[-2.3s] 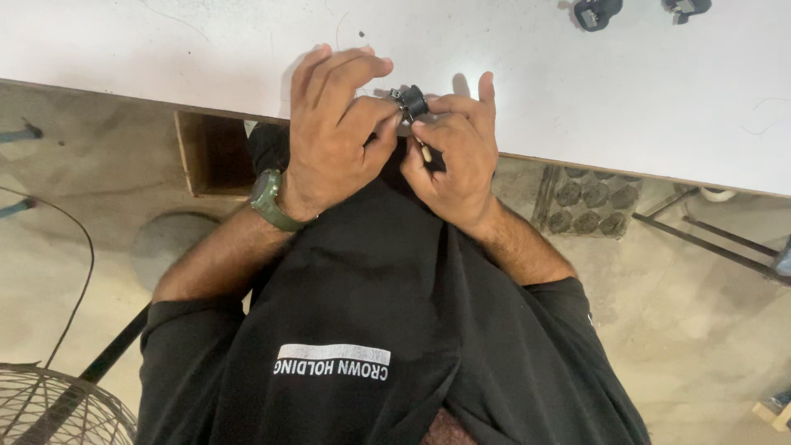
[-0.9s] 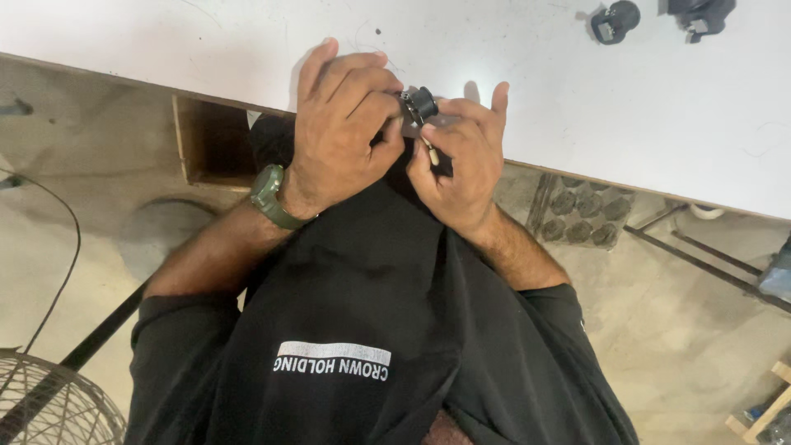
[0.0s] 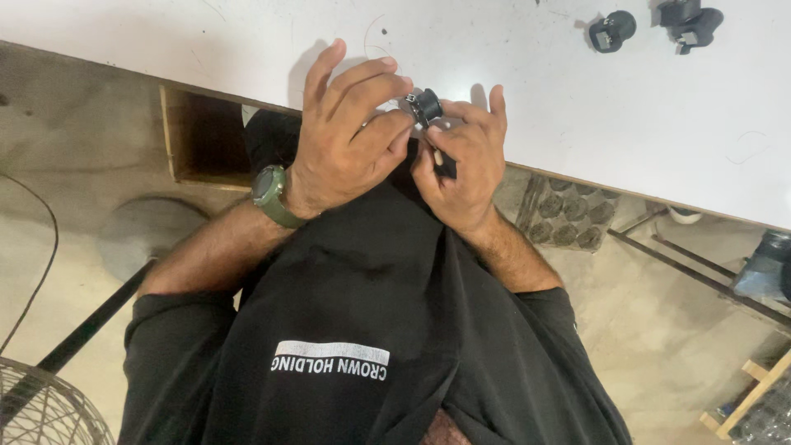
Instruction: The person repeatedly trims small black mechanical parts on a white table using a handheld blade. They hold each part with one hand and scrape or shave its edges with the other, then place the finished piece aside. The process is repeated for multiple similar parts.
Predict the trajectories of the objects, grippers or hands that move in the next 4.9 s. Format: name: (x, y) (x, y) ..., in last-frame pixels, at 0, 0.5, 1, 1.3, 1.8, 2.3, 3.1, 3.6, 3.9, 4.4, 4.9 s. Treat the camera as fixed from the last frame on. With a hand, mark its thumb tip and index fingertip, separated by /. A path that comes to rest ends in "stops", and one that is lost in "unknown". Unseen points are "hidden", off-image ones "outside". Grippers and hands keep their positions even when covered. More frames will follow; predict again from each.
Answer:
small blade with tape-wrapped handle: (436, 152) (428, 154) (428, 163) (431, 159) (461, 92) (440, 99) (437, 160) (513, 115) (529, 103) (470, 90) (483, 98)
small black coil part: (424, 108) (420, 111) (418, 112) (420, 113) (418, 113) (412, 117) (423, 120) (502, 70) outside hidden hidden
left hand: (399, 119)/(401, 120) (403, 124)/(402, 118) (393, 119)/(395, 117) (394, 121)/(396, 118) (388, 121)/(396, 88) (388, 124)/(392, 119) (400, 124)/(392, 120) (455, 76)/(446, 47) unknown
right hand: (426, 142)/(434, 136) (417, 143)/(426, 139) (421, 147)/(424, 148) (425, 137)/(424, 140) (425, 134)/(447, 103) (402, 131)/(423, 103) (428, 150)/(437, 146) (497, 112)/(511, 101) (526, 114)/(536, 102) (434, 130)/(458, 97) (439, 132)/(465, 109)

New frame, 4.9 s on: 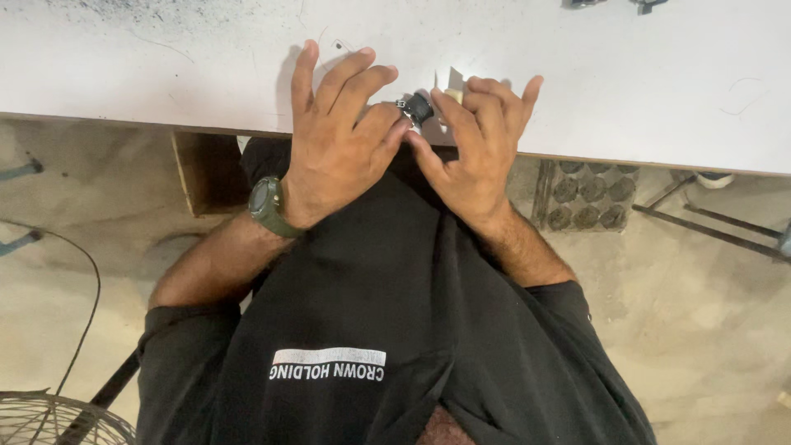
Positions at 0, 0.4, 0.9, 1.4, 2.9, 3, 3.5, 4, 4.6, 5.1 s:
small blade with tape-wrapped handle: (454, 91) (430, 147) (426, 157) (422, 162) (431, 95) (428, 96) (443, 120) (422, 159) (487, 10) outside
small black coil part: (415, 109) (414, 109) (411, 114) (407, 113) (398, 113) (400, 117) (403, 114) (408, 121) hidden hidden
left hand: (399, 128)/(388, 120) (393, 131)/(395, 124) (394, 129)/(396, 125) (387, 125)/(388, 121) (379, 120)/(378, 123) (384, 121)/(384, 118) (383, 117)/(373, 117) (391, 127)/(382, 126) (347, 83)/(340, 51) unknown
right hand: (418, 132)/(437, 105) (420, 144)/(430, 137) (415, 146)/(422, 144) (415, 146)/(418, 149) (399, 130)/(417, 108) (397, 133)/(415, 111) (416, 140)/(424, 127) (412, 147)/(416, 146) (502, 18)/(513, 3) outside

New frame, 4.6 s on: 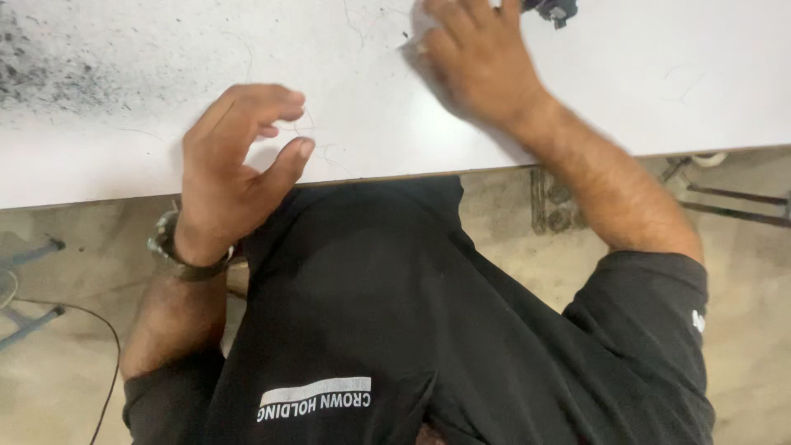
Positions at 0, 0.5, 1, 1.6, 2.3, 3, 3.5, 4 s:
small blade with tape-wrapped handle: (421, 48) outside (398, 144) (404, 141) (385, 163) (383, 163) (384, 159) (383, 151)
black stator ring with metal hub: hidden hidden (98, 68) (343, 147) (344, 143) (343, 144) stops
right hand: (438, 53)/(443, 39) (328, 21)/outside (392, 148)/(394, 144) (405, 148)/(417, 136) (379, 159)/(381, 152) (376, 162)/(380, 151) (379, 158)/(385, 147) (374, 148)/(381, 140)

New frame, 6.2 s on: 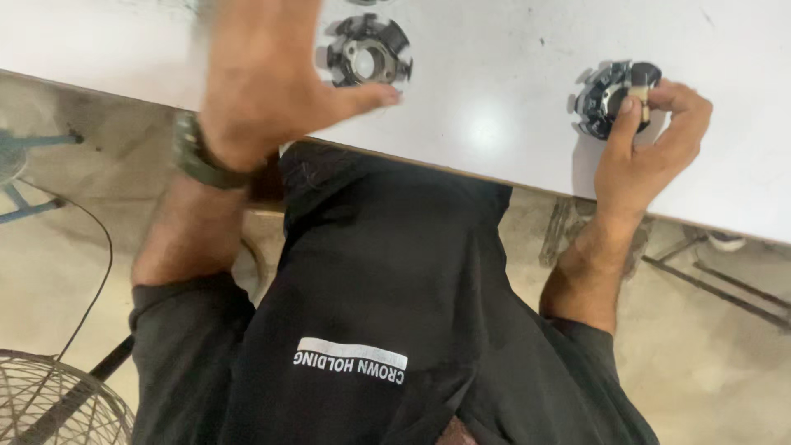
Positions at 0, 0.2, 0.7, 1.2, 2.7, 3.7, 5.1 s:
small blade with tape-wrapped handle: (639, 94) (634, 96) (476, 143) (469, 123) (469, 149) (471, 140) (458, 156)
black stator ring with metal hub: (615, 100) (618, 102) (639, 100) stops
black stator ring with metal hub: (366, 59) (428, 98) (435, 110) (442, 130) (436, 123) (437, 125) (440, 142)
left hand: (378, 95)/outside (443, 137)/(445, 22) (429, 124)/(414, 115) (423, 155)/(425, 139) (428, 130)/(427, 129) (422, 109)/(424, 101) (420, 127)/(421, 116)
right hand: (635, 113)/(651, 99) (629, 99)/(650, 94) (472, 148)/(485, 143) (464, 125)/(476, 119) (461, 139)/(467, 135) (460, 134)/(470, 128) (445, 150)/(454, 144)

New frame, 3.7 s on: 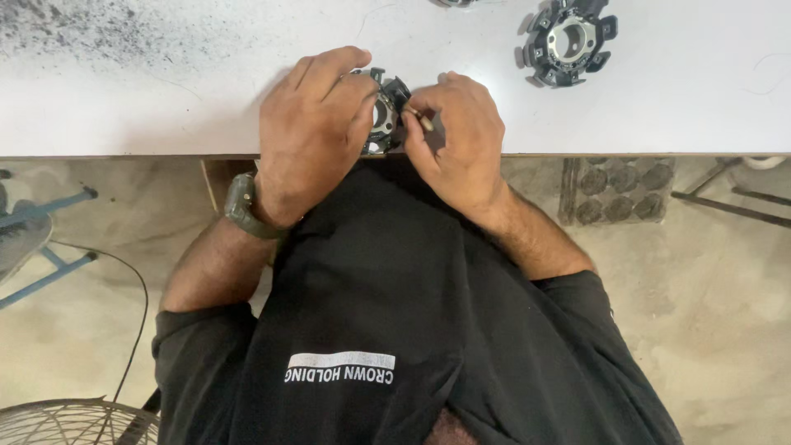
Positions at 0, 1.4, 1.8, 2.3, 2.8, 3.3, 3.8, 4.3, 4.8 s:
small blade with tape-wrapped handle: (421, 119) (415, 137) (418, 138) (493, 107) (571, 75) (479, 111) (445, 119) (440, 119) (439, 121)
black stator ring with metal hub: (376, 112) (383, 128) (386, 130) (386, 132) (547, 76) (573, 54) stops
black stator ring with metal hub: (454, 2) hidden hidden hidden outside (395, 94) (407, 96) (401, 98) (399, 99)
left hand: (365, 97)/(364, 90) (367, 117)/(362, 106) (367, 120)/(362, 114) (370, 137)/(364, 127) (493, 34)/outside (396, 128)/(395, 93) (404, 108)/(393, 93) (401, 117)/(395, 111) (395, 102)/(386, 104)
right hand: (411, 114)/(415, 106) (402, 134)/(406, 126) (402, 133)/(409, 124) (407, 133)/(409, 131) (565, 71)/(580, 63) (481, 116)/(494, 106) (439, 114)/(444, 102) (430, 112)/(436, 102) (429, 117)/(438, 107)

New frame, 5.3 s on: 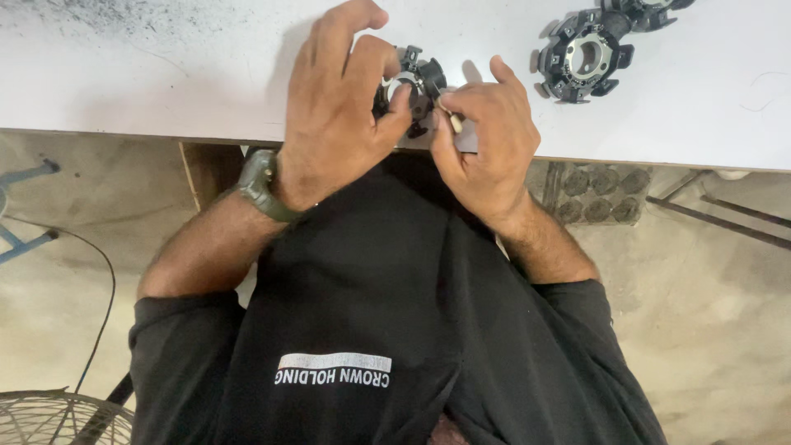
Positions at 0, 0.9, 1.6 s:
small blade with tape-wrapped handle: (451, 117) (447, 102) (442, 120)
black stator ring with metal hub: (403, 91) (403, 97) (407, 107)
right hand: (443, 110)/(451, 100) (438, 95)/(445, 84) (429, 111)/(436, 105)

